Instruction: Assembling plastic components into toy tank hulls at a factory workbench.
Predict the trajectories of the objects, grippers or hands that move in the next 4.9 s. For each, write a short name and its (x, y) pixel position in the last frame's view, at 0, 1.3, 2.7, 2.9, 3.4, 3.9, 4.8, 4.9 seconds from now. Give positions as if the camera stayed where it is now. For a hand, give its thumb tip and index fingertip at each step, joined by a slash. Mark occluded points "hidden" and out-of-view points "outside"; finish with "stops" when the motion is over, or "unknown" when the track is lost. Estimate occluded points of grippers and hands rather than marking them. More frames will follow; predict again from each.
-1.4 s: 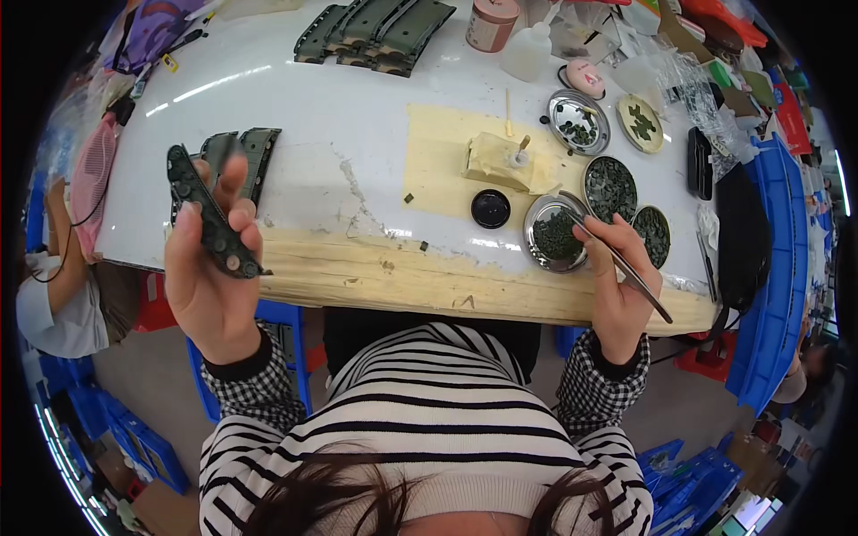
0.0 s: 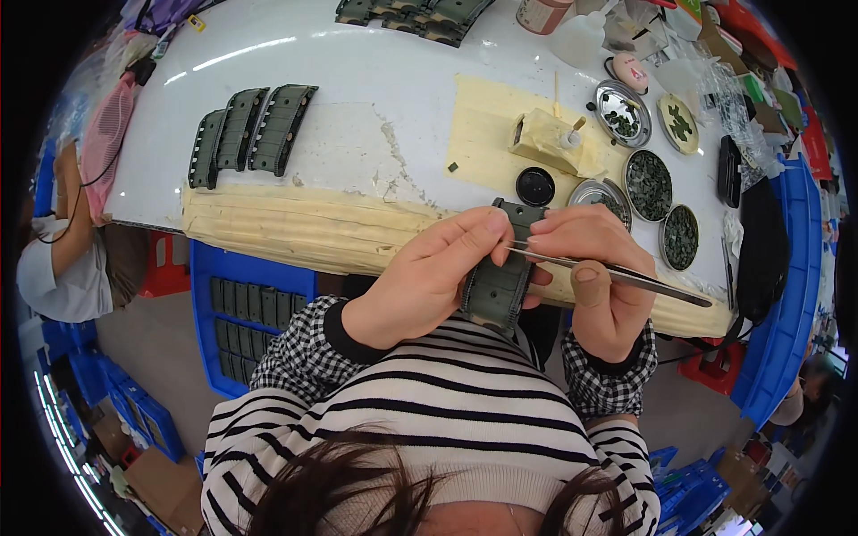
green camouflage toy tank hull: (501, 268) (430, 202) (437, 200) (438, 200) (438, 200) (439, 206) stops
metal tweezers: (614, 273) (623, 230) (600, 267) (599, 265) (594, 274) (582, 304) stops
left hand: (487, 212)/(501, 258) (431, 198)/(435, 143) (432, 189)/(446, 159) (434, 189)/(448, 158) (434, 189)/(447, 157) (433, 198)/(448, 161) (431, 204)/(436, 156) (431, 204)/(436, 156)
right hand: (557, 262)/(542, 241) (594, 203)/(570, 195) (560, 247)/(530, 228) (557, 243)/(528, 225) (540, 250)/(524, 227) (526, 275)/(517, 249) (536, 282)/(522, 257) (539, 282)/(523, 256)

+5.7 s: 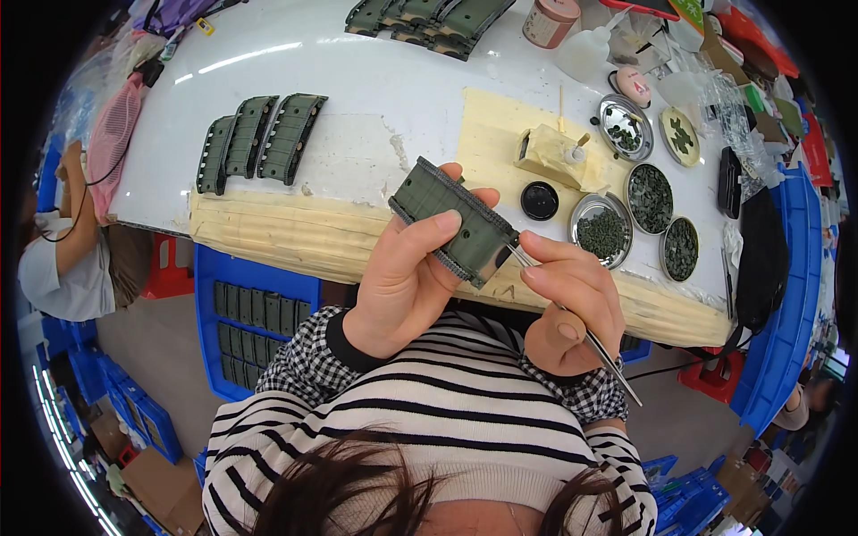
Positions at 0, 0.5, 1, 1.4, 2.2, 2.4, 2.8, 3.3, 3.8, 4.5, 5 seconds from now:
green camouflage toy tank hull: (453, 221) (453, 219) (453, 221) (453, 221) (436, 221) (445, 220) (463, 227) (507, 254) (506, 261) stops
metal tweezers: (578, 324) (576, 321) (573, 324) (572, 323) (657, 275) (654, 246) (649, 245) (617, 324) (599, 325) (580, 330) (572, 328)
left hand: (444, 215)/(451, 170) (444, 215)/(456, 167) (445, 214)/(447, 170) (447, 219)/(447, 171) (423, 206)/(437, 169) (446, 212)/(460, 175) (470, 225)/(453, 153) (501, 227)/(516, 252) (490, 217)/(511, 251) (488, 217)/(521, 243) (488, 220)/(517, 247)
right hand: (534, 317)/(528, 268) (533, 302)/(527, 263) (531, 294)/(525, 260) (537, 291)/(528, 259) (649, 249)/(619, 224) (630, 221)/(617, 217) (620, 221)/(612, 217) (560, 299)/(568, 259) (528, 331)/(538, 262) (526, 324)/(529, 257) (516, 318)/(524, 259)

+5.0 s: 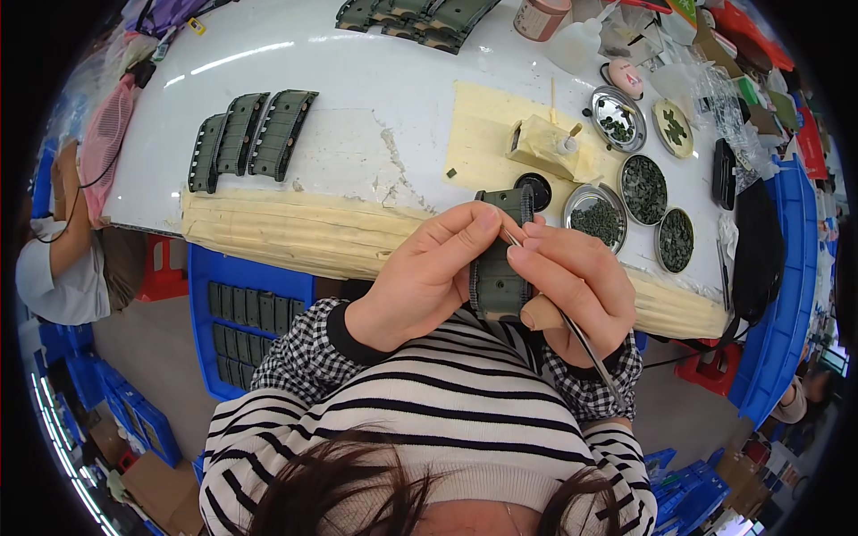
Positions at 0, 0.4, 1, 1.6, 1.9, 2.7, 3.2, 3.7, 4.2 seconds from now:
green camouflage toy tank hull: (501, 255) (484, 234) (439, 208) (440, 213) (440, 211) (441, 209) (439, 210) (421, 175) (453, 151)
metal tweezers: (568, 319) (636, 262) (601, 226) (585, 318) (584, 309) (577, 315) (567, 325) (622, 307) (621, 328)
left hand: (481, 211)/(511, 239) (478, 215)/(491, 165) (443, 207)/(454, 158) (448, 197)/(449, 169) (446, 193)/(448, 168) (447, 189)/(446, 166) (443, 190)/(445, 165) (373, 141)/(420, 120) (386, 122)/(478, 147)
right hand: (511, 310)/(519, 250) (588, 233)/(572, 219) (557, 201)/(552, 195) (535, 310)/(516, 283) (538, 298)/(513, 273) (519, 294)/(505, 271) (507, 308)/(497, 278) (653, 332)/(578, 265) (633, 348)/(573, 276)

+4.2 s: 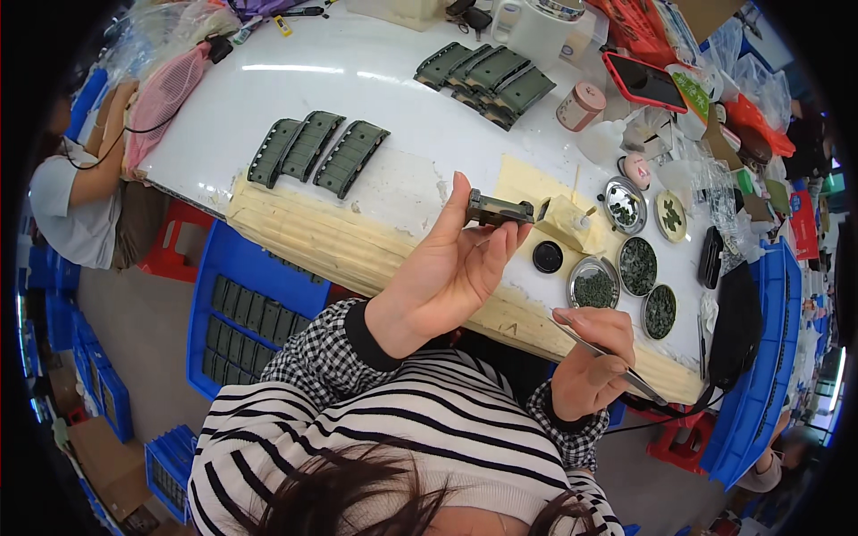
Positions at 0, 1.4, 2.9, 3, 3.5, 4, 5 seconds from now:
green camouflage toy tank hull: (499, 210) (520, 288) (512, 291) (510, 291) (506, 292) (503, 289) (498, 288)
metal tweezers: (610, 360) (587, 345) (644, 267) (643, 267) (640, 267) (652, 266) (642, 264)
left hand: (452, 175)/(517, 211) (519, 298)/(508, 219) (506, 316)/(526, 267) (506, 317)/(525, 266) (503, 316)/(520, 278) (502, 311)/(521, 270) (499, 307)/(512, 255)
right hand: (618, 374)/(576, 320) (511, 330)/(580, 318) (629, 264)/(638, 261) (629, 263)/(639, 260) (633, 265)/(638, 256) stops

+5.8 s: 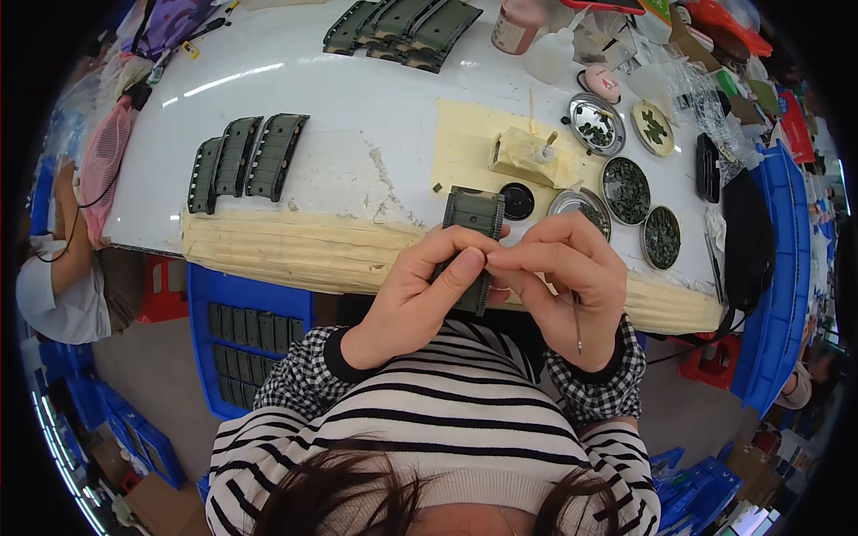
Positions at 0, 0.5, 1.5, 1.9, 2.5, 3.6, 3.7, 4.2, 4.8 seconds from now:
green camouflage toy tank hull: (471, 247) (456, 238) (471, 248) (478, 252) (480, 257) (460, 253) (464, 255) (493, 278) (492, 280)
metal tweezers: (576, 316) (533, 342) (557, 300) (545, 311) (566, 314) (680, 244) (689, 245) (563, 315) (558, 327)
right hand: (507, 267)/(502, 250) (497, 267)/(497, 249) (527, 225)/(538, 210) (523, 236)/(525, 215) (522, 245)/(529, 224) (671, 232)/(674, 220) (675, 233)/(679, 224) (522, 247)/(531, 231) (519, 252)/(532, 239)

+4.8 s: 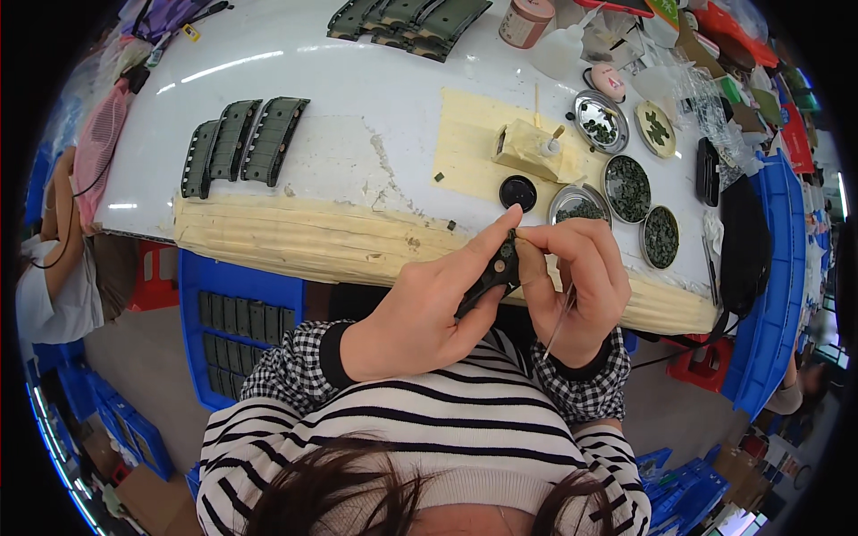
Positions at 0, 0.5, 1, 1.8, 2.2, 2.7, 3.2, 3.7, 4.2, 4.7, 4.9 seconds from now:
green camouflage toy tank hull: (493, 272) (493, 269) (507, 271) (507, 264) (505, 263) (501, 264) (500, 265) (494, 262) (466, 254) (451, 251) (455, 256)
metal tweezers: (559, 322) (544, 339) (568, 328) (549, 331) (558, 332) (565, 333) (580, 331) (584, 303) (624, 208) (632, 234) (636, 248)
thin wooden glue stick: (558, 133) (558, 133) (558, 133) (558, 133) (558, 133) (558, 133) (558, 133) (558, 133) (558, 133) (582, 143) (546, 183)
left hand: (488, 291)/(515, 207) (484, 287)/(511, 204) (487, 291)/(520, 208) (480, 290)/(516, 209) (483, 296)/(508, 206) (483, 290)/(505, 199) (482, 294)/(511, 203) (490, 288)/(507, 200) (467, 263)/(484, 220) (431, 198)/(490, 196) (442, 203)/(503, 202)
right hand: (521, 245)/(536, 232) (513, 262)/(519, 234) (522, 267)/(531, 238) (527, 254)/(530, 233) (520, 260)/(526, 235) (513, 267)/(519, 236) (514, 269)/(526, 239) (519, 269)/(538, 229) (588, 161)/(593, 138) (618, 151)/(625, 145) (564, 185)/(563, 171)

